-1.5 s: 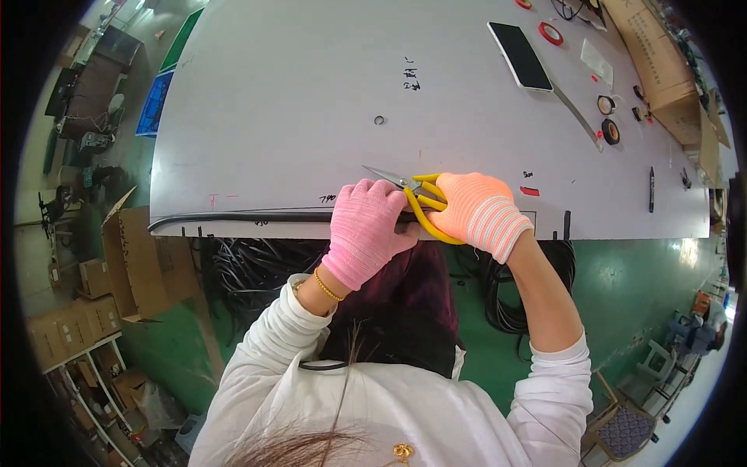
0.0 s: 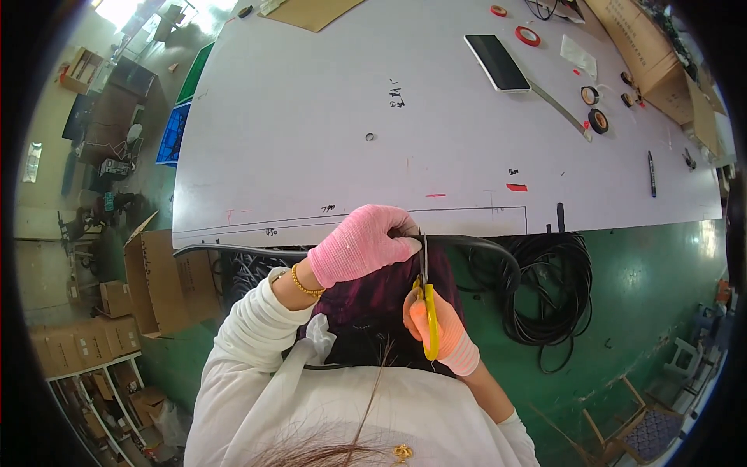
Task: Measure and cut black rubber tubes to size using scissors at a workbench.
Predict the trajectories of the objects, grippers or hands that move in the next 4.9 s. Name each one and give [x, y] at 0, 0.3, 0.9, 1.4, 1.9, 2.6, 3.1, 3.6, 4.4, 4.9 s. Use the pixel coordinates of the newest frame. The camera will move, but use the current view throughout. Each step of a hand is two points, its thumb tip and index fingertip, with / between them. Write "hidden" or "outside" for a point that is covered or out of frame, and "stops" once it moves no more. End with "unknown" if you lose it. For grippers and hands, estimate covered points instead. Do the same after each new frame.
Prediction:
yellow-handled scissors: [426, 292] [426, 300] [494, 302] [411, 300] [409, 265] [415, 226] [388, 221] [400, 222] [434, 235] [430, 206]
long black rubber tube: [479, 244] [477, 246] [461, 271] [391, 261] [226, 233] [265, 204] [255, 208] [257, 210] [270, 231] [293, 229]
left hand: [407, 245]/[405, 240] [404, 251]/[434, 230] [401, 266]/[435, 258] [290, 289]/[286, 254] [161, 233]/[169, 225] [219, 201]/[217, 213] [210, 201]/[211, 217] [207, 201]/[209, 219] [200, 215]/[198, 225] [197, 214]/[192, 230]
right hand: [403, 305]/[405, 305] [403, 310]/[409, 320] [474, 293]/[486, 265] [404, 303]/[397, 279] [418, 265]/[389, 241] [407, 224]/[394, 212] [377, 229]/[370, 215] [391, 225]/[377, 216] [417, 250]/[418, 242] [421, 223]/[444, 226]

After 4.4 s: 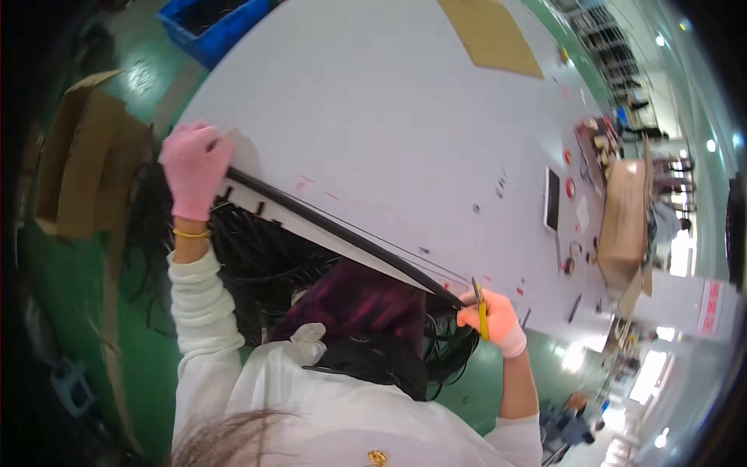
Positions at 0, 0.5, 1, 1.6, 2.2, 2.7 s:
yellow-handled scissors: [481, 308] [475, 280] [470, 274] [460, 271] [453, 267] [455, 263]
long black rubber tube: [341, 231] [362, 241] [362, 241] [362, 243] [365, 236] [369, 239]
left hand: [226, 137]/[213, 147] [215, 129]/[195, 146] [209, 129]/[188, 145] [207, 126]/[189, 142] [445, 291]/[451, 276] [445, 287]/[444, 271]
right hand: [464, 313]/[460, 304] [467, 291]/[474, 298] [466, 289]/[472, 283] [463, 284]/[467, 271] stops

